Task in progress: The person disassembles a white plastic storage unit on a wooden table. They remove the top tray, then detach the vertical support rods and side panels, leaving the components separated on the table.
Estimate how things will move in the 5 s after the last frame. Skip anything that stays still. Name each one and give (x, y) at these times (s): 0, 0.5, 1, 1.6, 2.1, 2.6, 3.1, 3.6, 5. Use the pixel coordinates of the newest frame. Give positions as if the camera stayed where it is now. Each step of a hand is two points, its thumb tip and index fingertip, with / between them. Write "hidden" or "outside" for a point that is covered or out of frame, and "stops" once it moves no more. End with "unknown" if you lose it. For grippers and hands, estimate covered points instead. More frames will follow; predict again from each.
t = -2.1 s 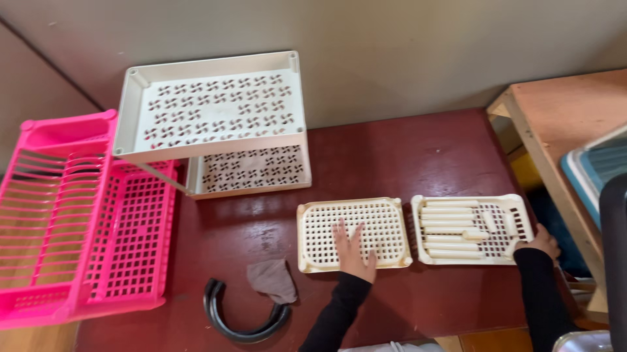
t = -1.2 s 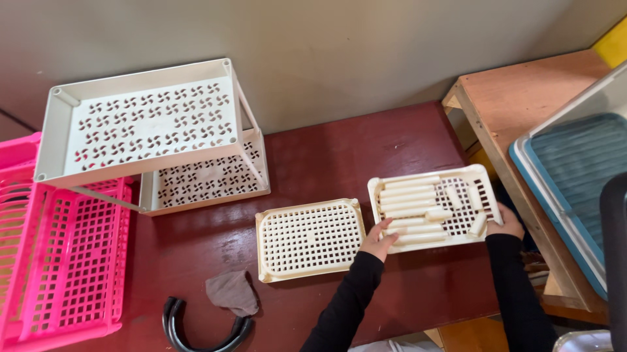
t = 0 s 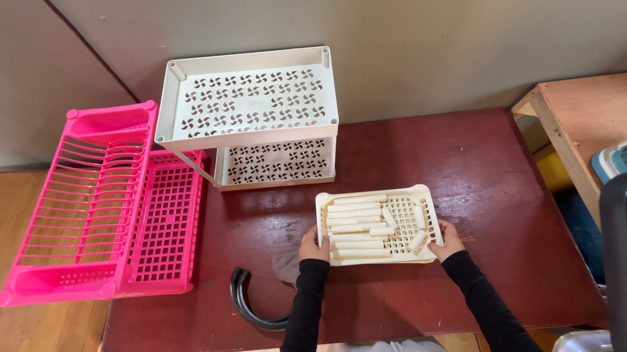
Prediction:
cream basket with white rods: (377, 227) (377, 228) (378, 230) (404, 236) (501, 275) (505, 279) (485, 266) (489, 265) (613, 272)
left hand: (326, 236)/(319, 226) (327, 234)/(319, 226) (322, 218)/(332, 215) (350, 226)/(352, 221) (424, 227)/(427, 232) (441, 225)/(447, 232) (432, 225)/(425, 232) (433, 221)/(405, 208) outside
right hand: (427, 241)/(435, 218) (424, 233)/(436, 214) (432, 225)/(421, 220) (467, 240)/(453, 233) (580, 315)/(560, 298) (570, 325)/(557, 310) (546, 298)/(533, 285) (540, 291)/(529, 279) outside

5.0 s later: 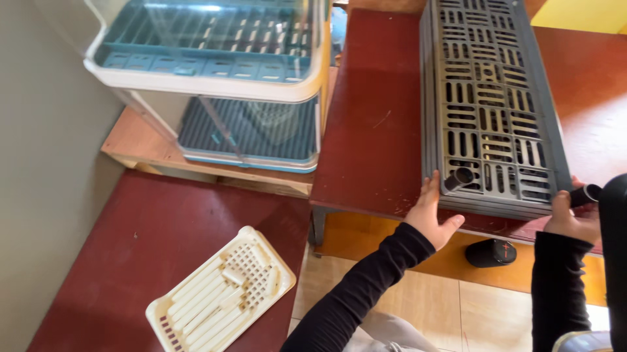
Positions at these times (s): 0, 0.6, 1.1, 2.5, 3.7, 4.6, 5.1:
stack of gray slotted shelves: (490, 103) (571, 114) (583, 109) outside outside outside hidden
left hand: (462, 218)/(433, 171) (514, 239)/(501, 181) (500, 244)/(508, 190) outside outside (527, 224)/(539, 194) (388, 217)/(381, 191)
right hand: (561, 198)/(571, 189) outside (572, 200)/(553, 190) outside outside (622, 189)/outside (399, 219)/(393, 191)

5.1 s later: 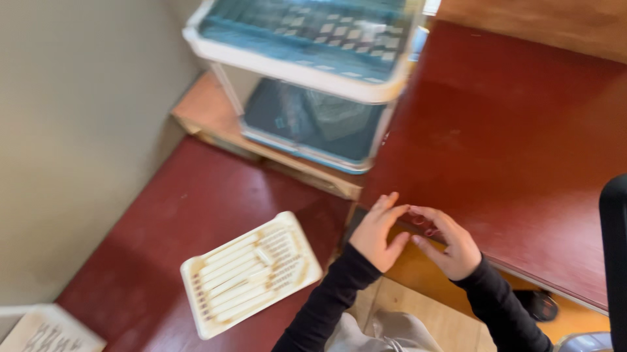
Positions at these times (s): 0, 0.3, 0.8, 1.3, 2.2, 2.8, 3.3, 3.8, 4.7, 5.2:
cream basket with white rods: (251, 274) (251, 274) (271, 284) (271, 281) (332, 216) (499, 155) (535, 125) (534, 88) (523, 20) (526, 11)
empty cream perforated baskets: hidden hidden hidden hidden hidden (480, 174) (515, 147) (503, 142) (496, 76) (500, 65)
left hand: (405, 236)/(403, 206) (265, 246)/(246, 229) (231, 299)/(233, 293) (231, 295)/(235, 297) (260, 223)/(269, 222) (408, 167)/(393, 161) (445, 149)/(435, 149) (426, 103)/(429, 99) (410, 35)/(421, 29) (415, 26)/(428, 21)
right hand: (418, 240)/(416, 208) (333, 257)/(338, 230) (323, 257)/(317, 250) (324, 256)/(318, 251) (445, 184)/(422, 185) (602, 147)/(572, 156) (614, 115)/(586, 124) (608, 108)/(579, 118) (612, 40)/(587, 58) (614, 36)/(592, 57)

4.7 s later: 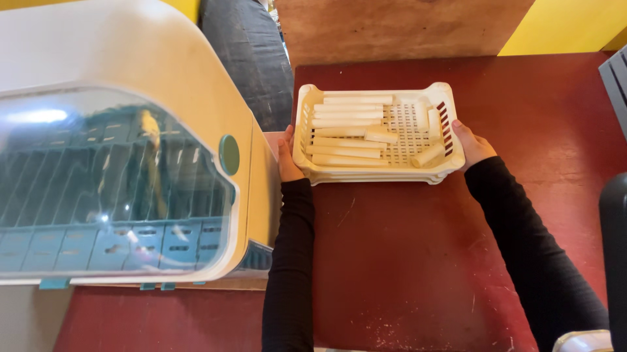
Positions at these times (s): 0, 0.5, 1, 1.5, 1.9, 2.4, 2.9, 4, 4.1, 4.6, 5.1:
cream basket with white rods: (376, 131) (376, 121) (377, 117) (374, 121) (377, 115) (375, 112) (361, 111) hidden hidden hidden hidden
empty cream perforated baskets: (374, 176) (374, 165) (374, 163) (370, 167) (373, 160) (370, 157) (355, 146) hidden hidden hidden hidden
left hand: (279, 141)/(291, 126) (281, 134)/(294, 118) (279, 138)/(293, 125) (276, 143)/(293, 128) (292, 150)/(295, 140) (288, 148)/(294, 133) (295, 206)/(305, 184) outside outside outside outside
right hand: (459, 122)/(446, 132) (459, 115)/(449, 127) (461, 144)/(454, 135) (444, 165)/(440, 152) (423, 173)/(434, 158) (417, 167)/(430, 152) (408, 212)/(413, 184) outside outside outside outside

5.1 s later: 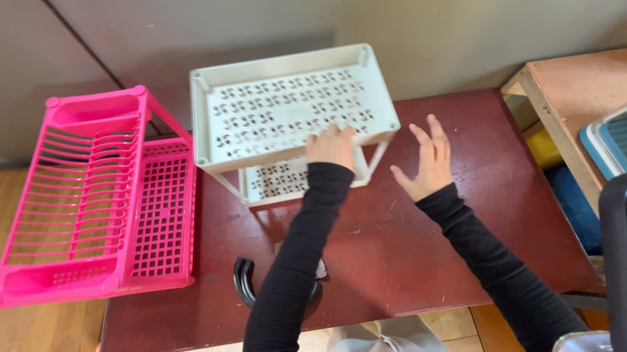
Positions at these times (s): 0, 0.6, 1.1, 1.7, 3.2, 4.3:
white two-tier plastic rack: (294, 114) (416, 160) (465, 167) (474, 166) stops
left hand: (345, 141)/(349, 136) (452, 196)/(455, 189) (426, 231)/(415, 222) (378, 226)/(358, 200) (359, 231)/(370, 218) (361, 233)/(372, 222)
right hand: (394, 168)/(415, 126) (491, 190)/(509, 178) (533, 222)/(548, 206) (502, 214)/(495, 203) (452, 223)/(459, 185) (459, 224)/(465, 183)

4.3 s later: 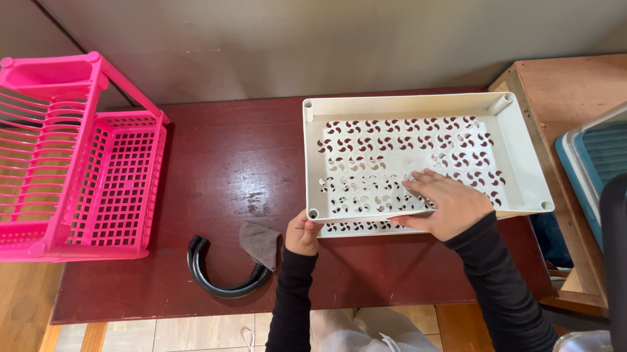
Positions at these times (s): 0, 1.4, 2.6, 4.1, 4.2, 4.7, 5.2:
left hand: (308, 224)/(325, 214) (433, 215)/(434, 194) (462, 212)/(467, 203) (463, 210)/(469, 204) (461, 206)/(467, 201) stops
right hand: (396, 221)/(409, 181) (463, 207)/(472, 186) (546, 204)/(523, 183) (548, 206)/(507, 185) (547, 204)/(506, 191) (554, 201)/(509, 215) (546, 201)/(507, 182)

